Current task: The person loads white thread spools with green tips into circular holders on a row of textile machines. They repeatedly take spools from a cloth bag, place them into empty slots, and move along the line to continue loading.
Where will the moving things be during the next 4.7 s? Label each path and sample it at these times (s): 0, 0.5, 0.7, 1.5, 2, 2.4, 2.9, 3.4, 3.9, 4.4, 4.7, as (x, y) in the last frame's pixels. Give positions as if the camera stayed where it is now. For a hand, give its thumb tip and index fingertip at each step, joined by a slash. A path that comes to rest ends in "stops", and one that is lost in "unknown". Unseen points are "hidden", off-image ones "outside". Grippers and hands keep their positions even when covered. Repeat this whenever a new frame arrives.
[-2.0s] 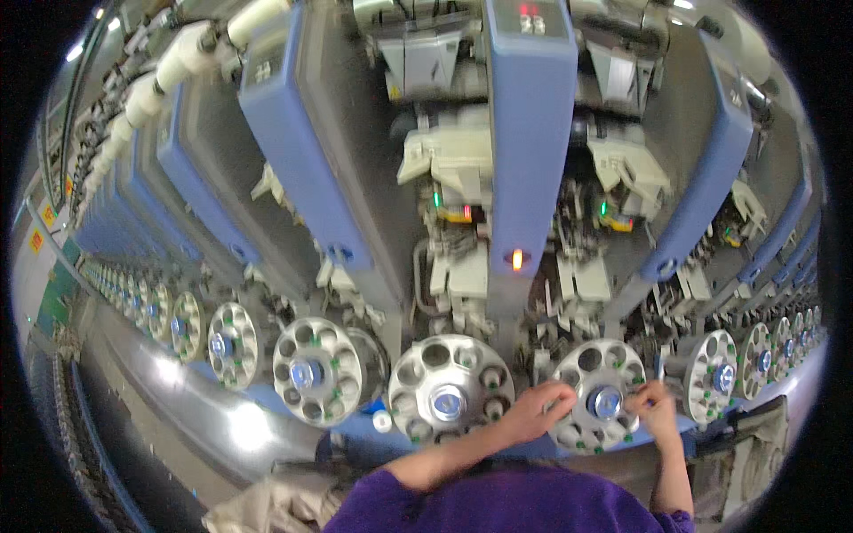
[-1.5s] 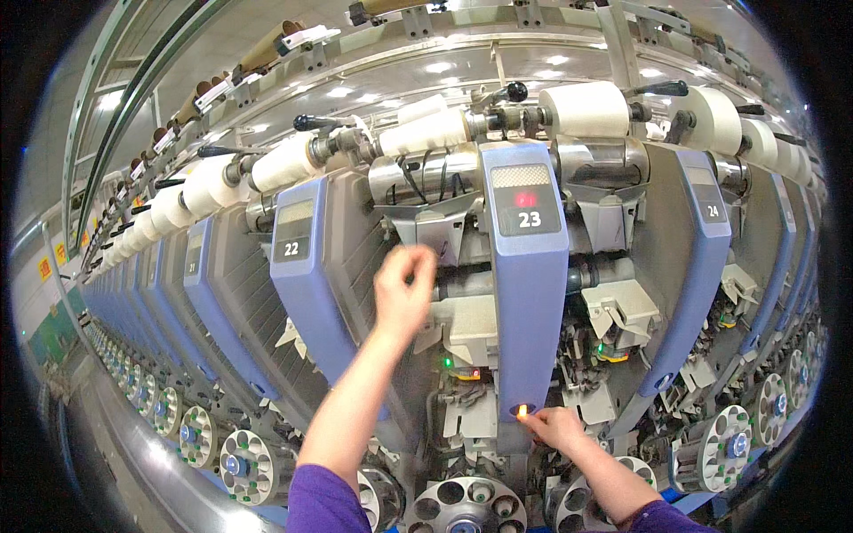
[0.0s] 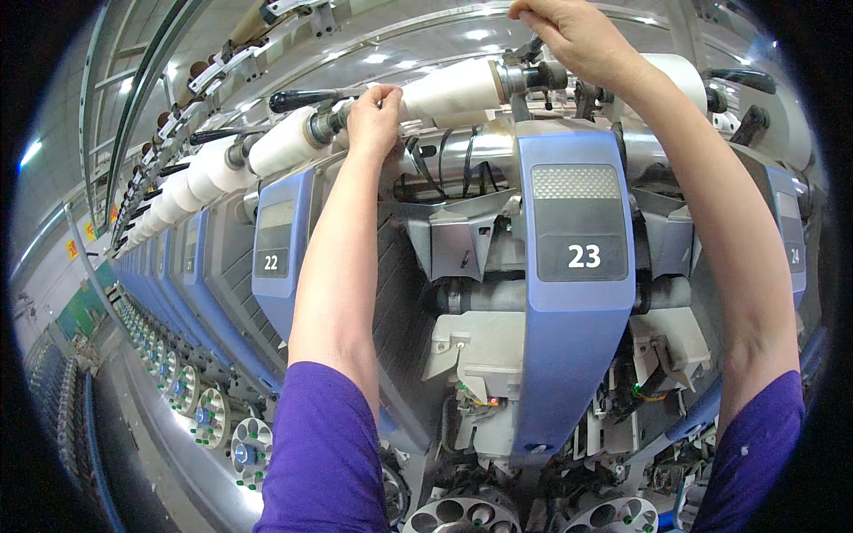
white yarn cone in cradle with black lever: (453, 91) (449, 90) (448, 90) (446, 87) (439, 85) (446, 87) (438, 83) (446, 83) (438, 78) (445, 78) (445, 77)
left hand: (397, 93)/(390, 92) (401, 92)/(398, 89) (399, 89)/(391, 87) (393, 86)/(387, 86) (375, 76)/(374, 79) (393, 82)/(381, 78) (375, 76)/(370, 77) (386, 77)/(373, 76) (264, 10)/(278, 6) (406, 94)/(395, 76) (393, 70)/(392, 71)
right hand: (509, 32)/(506, 30) (506, 33)/(499, 29) (504, 36)/(500, 33) (498, 24)/(494, 22) (497, 19)/(489, 16) (498, 24)/(491, 20) (495, 17)/(485, 11) (500, 20)/(486, 13) (499, 13)/(486, 3) (498, 15)/(487, 11) (493, 8)/(481, 1)

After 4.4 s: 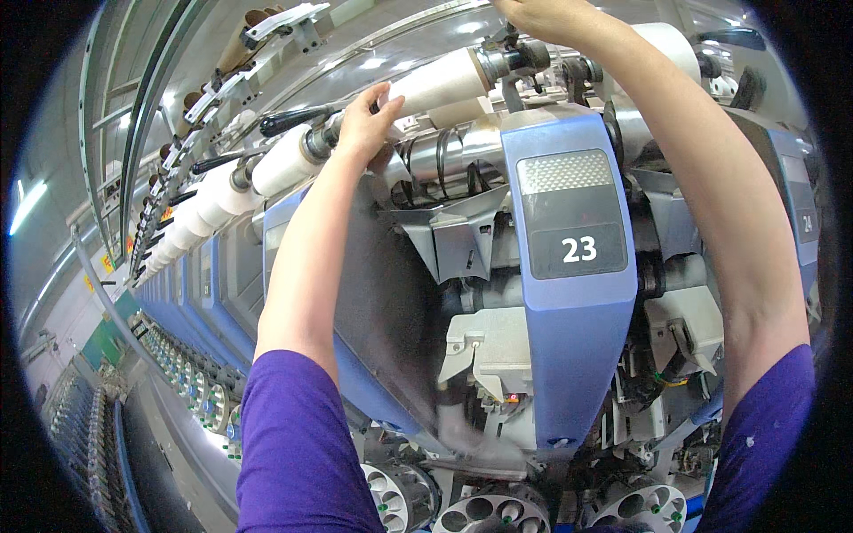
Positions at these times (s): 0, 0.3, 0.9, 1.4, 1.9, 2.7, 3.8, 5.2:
white yarn cone in cradle with black lever: (437, 83) (437, 80) (428, 82) (426, 89) (428, 90) (431, 103) (420, 96) (430, 93)
loose strand of white yarn: hidden hidden (348, 165) (290, 364) (320, 342) (429, 372) (326, 375) (204, 319)
left hand: (402, 103)/(389, 85) (386, 79)/(385, 81) (270, 210)/(282, 199) (194, 460)/(201, 459) outside unknown
right hand: (480, 12)/(469, 9) (474, 6)/outside (475, 1)/outside (488, 24)/(472, 16) (500, 23)/(483, 17) (514, 49)/(502, 40) (501, 36)/outside (476, 21)/(471, 14)

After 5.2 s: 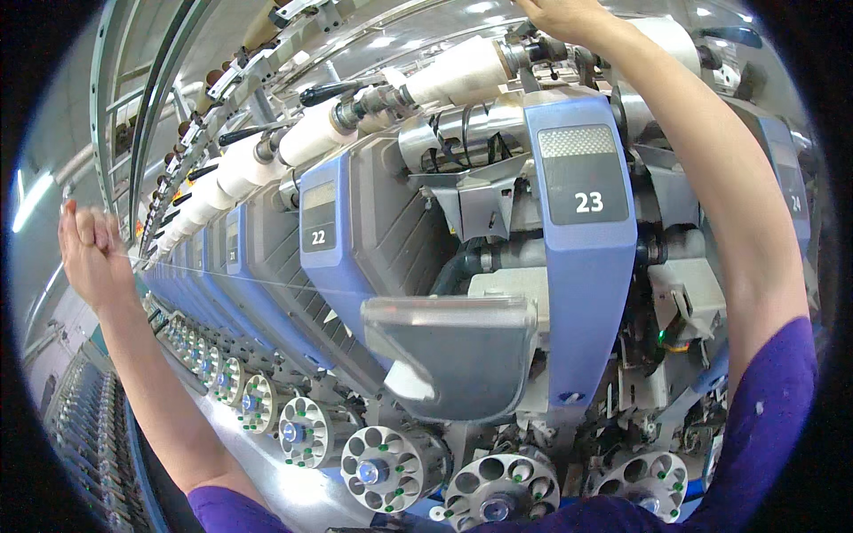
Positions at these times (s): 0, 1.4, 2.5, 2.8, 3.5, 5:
left hand: (78, 195)/(86, 183) outside outside outside outside unknown
right hand: (501, 11)/(496, 5) (525, 529)/(525, 516) outside outside unknown

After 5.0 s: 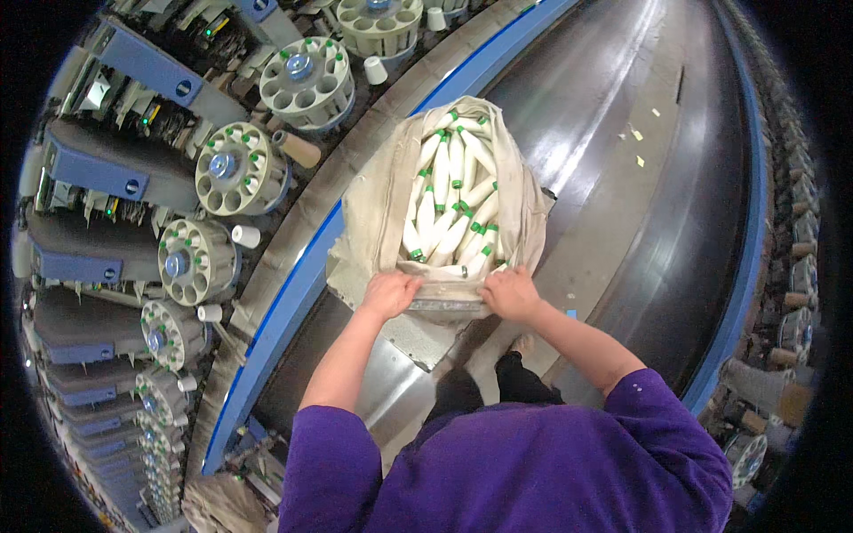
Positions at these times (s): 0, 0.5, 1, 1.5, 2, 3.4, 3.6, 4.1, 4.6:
cart with cloth bag of spools: (446, 207) (429, 204) (419, 116) stops
white thread spool with green tip: hidden hidden (504, 242) (586, 129) (547, 91) outside stops
bunch of white thread spools: hidden hidden (415, 287) (439, 239) (472, 173) (376, 2) (373, 2) (361, 16) (356, 11)
left hand: (417, 278)/(410, 286) (454, 265)/(431, 237) (445, 275)/(427, 265) (425, 245)/(408, 246) (460, 162)/(453, 157) outside/(330, 12) outside/(330, 13) (330, 15)/(322, 31) (323, 10)/(313, 25)
right hand: (482, 291)/(494, 288) (478, 230)/(481, 222) (512, 239)/(504, 233) (550, 103)/(555, 120) (553, 92)/(549, 113) outside outside/(389, 2) outside outside/(379, 9)

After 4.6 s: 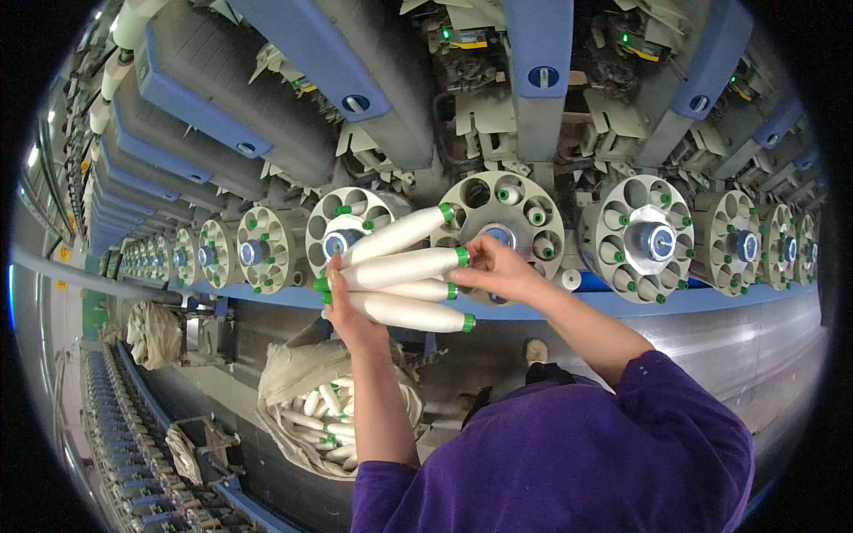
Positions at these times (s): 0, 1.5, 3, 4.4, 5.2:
bunch of white thread spools: (400, 273) (365, 328) hidden hidden hidden
white thread spool with green tip: hidden hidden (465, 282) (465, 282) (389, 326)
left hand: (332, 276)/(338, 255) (313, 341)/(290, 312) (389, 265)/(396, 263) (426, 357)/(418, 346) (338, 339)/(352, 327)
right hand: (462, 266)/(464, 259) (498, 244)/(502, 256) (480, 227)/(484, 231) (490, 279)/(486, 256) (498, 233)/(501, 248)

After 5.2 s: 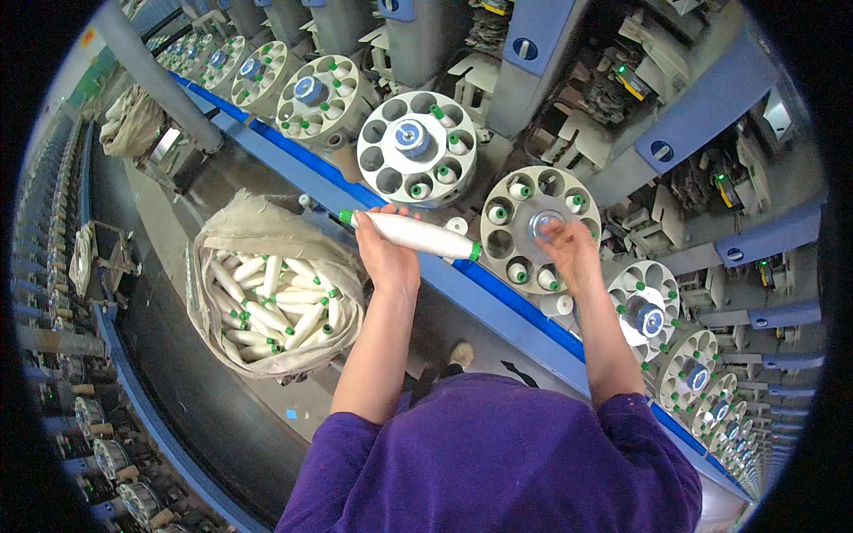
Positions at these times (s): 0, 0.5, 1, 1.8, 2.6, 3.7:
white thread spool with green tip: (413, 235) (454, 243) (454, 241) (494, 247) (498, 289) (501, 244)
left hand: (357, 213)/(377, 212) (393, 209)/(425, 207) (411, 207)/(425, 210) (495, 259)/(492, 242) (505, 341)/(504, 328) (283, 353)/(270, 337)
right hand: (560, 224)/(552, 238) (507, 253)/(501, 230) (501, 264)/(495, 250) (584, 237)/(575, 235) (500, 252)/(510, 257) (560, 209)/(576, 187)

